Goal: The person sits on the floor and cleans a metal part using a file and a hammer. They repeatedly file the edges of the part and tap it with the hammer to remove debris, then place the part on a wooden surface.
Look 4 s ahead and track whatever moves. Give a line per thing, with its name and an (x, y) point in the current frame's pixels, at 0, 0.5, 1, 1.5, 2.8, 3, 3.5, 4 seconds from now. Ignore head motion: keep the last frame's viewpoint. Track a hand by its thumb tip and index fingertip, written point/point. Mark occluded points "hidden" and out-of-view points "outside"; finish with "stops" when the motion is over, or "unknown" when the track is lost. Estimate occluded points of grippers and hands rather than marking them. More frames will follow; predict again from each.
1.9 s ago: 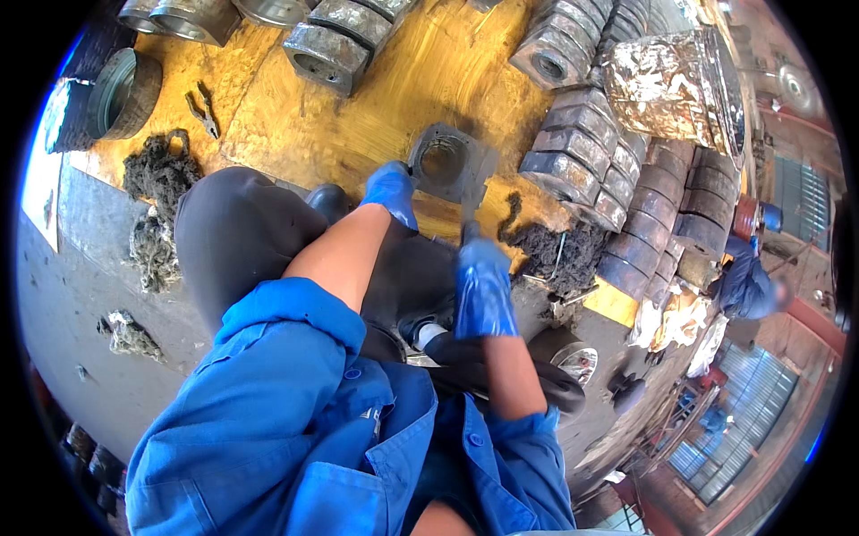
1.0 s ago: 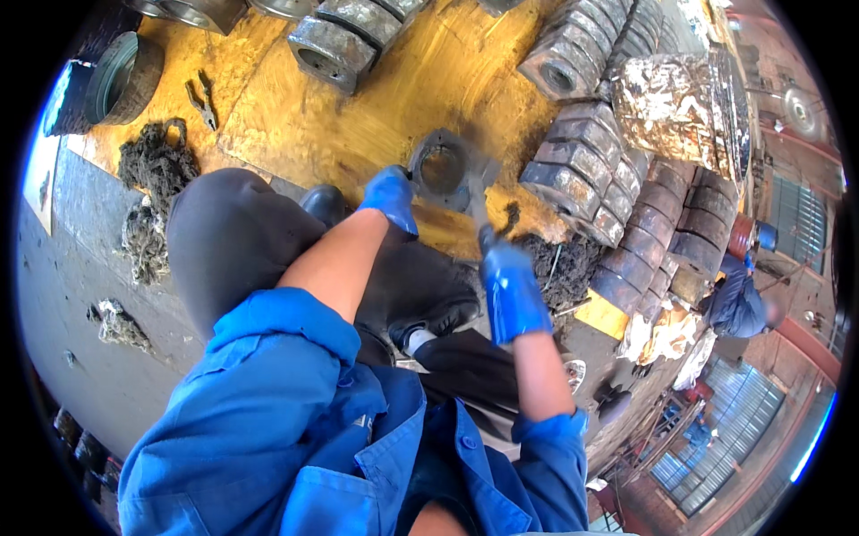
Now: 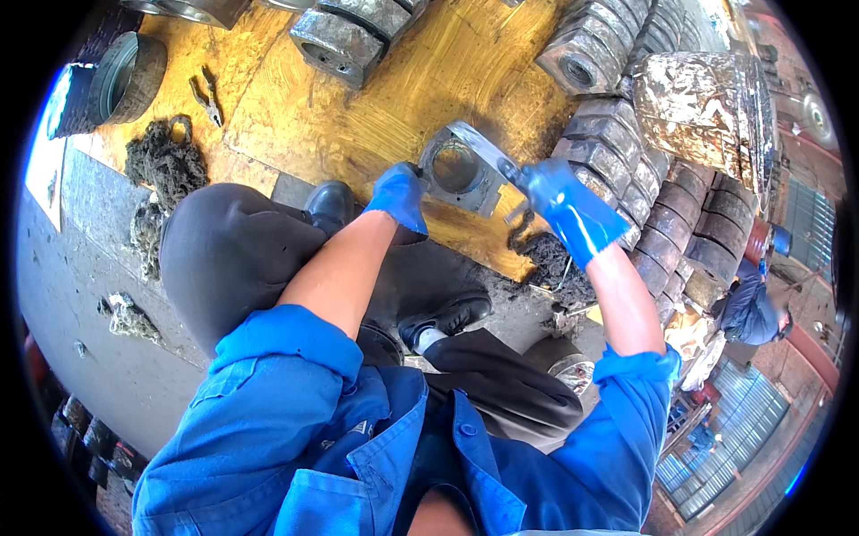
flat metal file: (491, 155) (500, 234) (450, 212) (466, 177) (483, 171) (489, 203) (493, 198) (511, 199)
long steel bolt: hidden hidden (467, 277) hidden (458, 185) (469, 235) (474, 229) (504, 237)
right hand: (529, 182)/(513, 164) (539, 263)/(517, 243) (488, 251)/(469, 227) (472, 203)/(472, 175) (471, 217)/(476, 205) (485, 245)/(490, 229) (499, 239)/(495, 205) (516, 230)/(518, 212)

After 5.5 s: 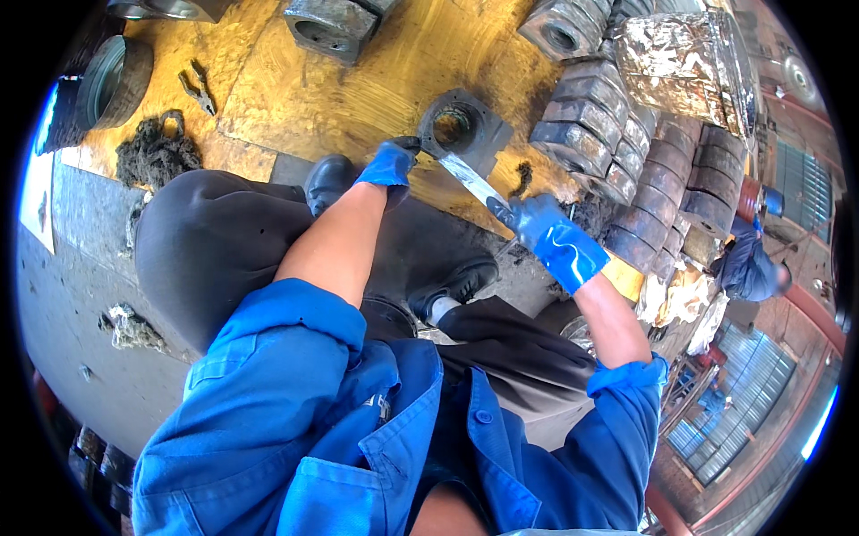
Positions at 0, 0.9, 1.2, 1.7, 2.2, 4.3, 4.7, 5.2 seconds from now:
square metal block with round bore: (462, 131) (456, 127) (453, 130) (456, 133) (456, 131) (439, 127) stops
flat metal file: (475, 186) (472, 200) (470, 180) (499, 169) (499, 171) (532, 169) stops
long steel bolt: (511, 245) (455, 237) (441, 211) hidden hidden (541, 159) (550, 148) (557, 161)
right hand: (520, 220)/(496, 199) (480, 249)/(478, 229) (466, 225)/(465, 209) (503, 222)/(503, 194) (504, 209)/(504, 190) (550, 182)/(546, 183) (561, 174)/(560, 175) (551, 185)/(544, 189)

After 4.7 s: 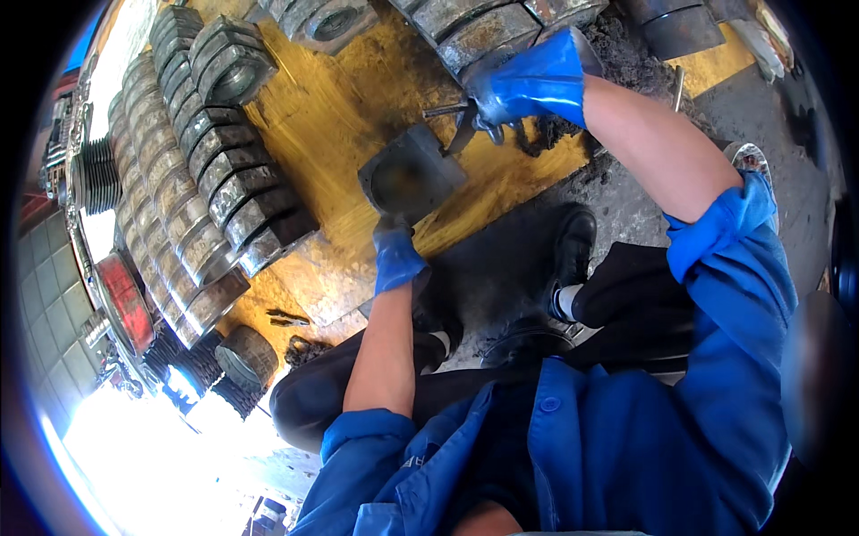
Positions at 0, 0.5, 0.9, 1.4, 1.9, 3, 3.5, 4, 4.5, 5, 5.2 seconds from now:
square metal block with round bore: (409, 176) (407, 174) (408, 173) (413, 172) (409, 173) (410, 170) (392, 168) (415, 187) stops
flat metal file: (460, 135) (471, 136) (472, 139) (462, 150) (471, 161) hidden (654, 53) (768, 238) (722, 269) (769, 289) (829, 250)
long steel bolt: (447, 110) (476, 101) (488, 109) (456, 144) (462, 152) (465, 147) (707, 63) (775, 289) (791, 302) (809, 318) (817, 326)
left hand: (403, 212)/(404, 209) (401, 212)/(405, 210) (401, 211)/(403, 208) (403, 208)/(406, 206) (403, 209)/(405, 205) (405, 204)/(410, 204) (439, 196)/(427, 183) (373, 196)/(383, 197) (335, 146)/(346, 120) (376, 166)/(369, 95) (593, 197)/(591, 106)
right hand: (489, 110)/(495, 105) (500, 127)/(508, 131) (506, 137)/(494, 130) (490, 161)/(484, 151) (517, 173)/(492, 163) (474, 166)/(475, 155) (704, 94)/(698, 90) (770, 270)/(765, 261) (719, 294)/(711, 289) (767, 312)/(757, 312) (817, 301)/(814, 291)

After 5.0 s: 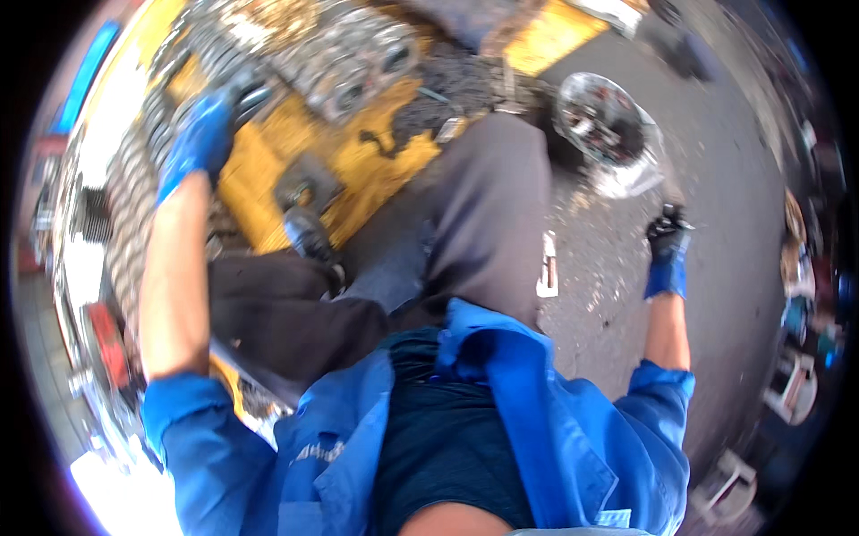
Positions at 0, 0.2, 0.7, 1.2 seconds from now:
flat metal file: (670, 181) (654, 63) (208, 83) (138, 161)
long steel bolt: (702, 144) (709, 135) (308, 114) (200, 143)
left hand: (236, 103)/(239, 89) (285, 83)/(295, 66) (244, 68)/(262, 50) (147, 134)/(157, 118)
right hand: (683, 204)/(670, 210) (688, 115)/(674, 110) (289, 63)/(269, 87) (444, 136)/(456, 136)

